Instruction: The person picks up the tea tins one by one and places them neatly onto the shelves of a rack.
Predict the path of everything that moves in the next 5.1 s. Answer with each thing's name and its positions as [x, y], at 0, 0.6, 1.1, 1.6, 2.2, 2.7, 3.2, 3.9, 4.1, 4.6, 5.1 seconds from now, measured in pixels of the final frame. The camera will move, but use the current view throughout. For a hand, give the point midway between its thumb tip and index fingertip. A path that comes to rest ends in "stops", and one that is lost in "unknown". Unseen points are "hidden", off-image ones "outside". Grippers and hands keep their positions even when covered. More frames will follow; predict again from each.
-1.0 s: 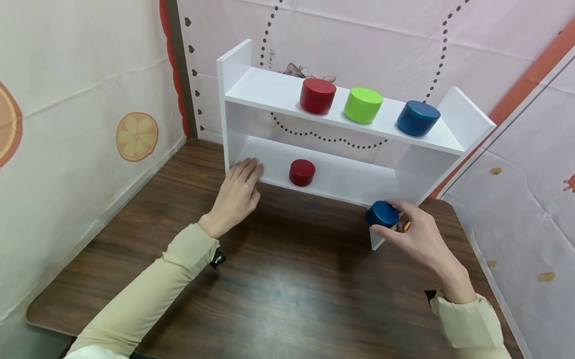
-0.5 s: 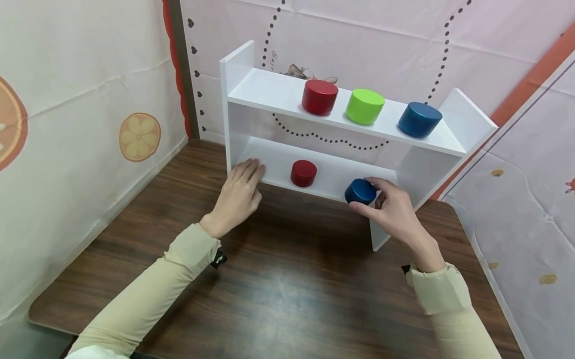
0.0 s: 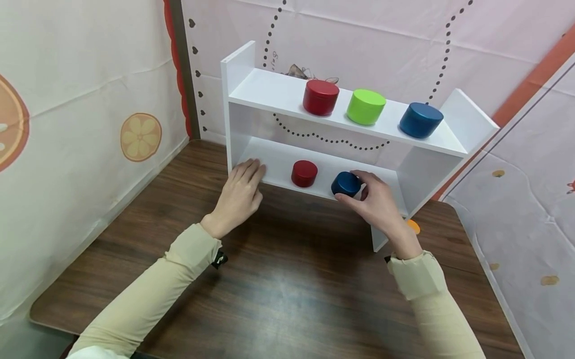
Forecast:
small orange tea tin: [411, 228] [411, 228] [411, 228] [411, 228] [410, 227] [409, 230] [411, 234] [415, 235] [414, 234] [396, 213] [380, 191]
right hand: [340, 185] [335, 183] [371, 202] [429, 220] [406, 227] [405, 231] [408, 234] [414, 237] [412, 237] [394, 217] [377, 194]

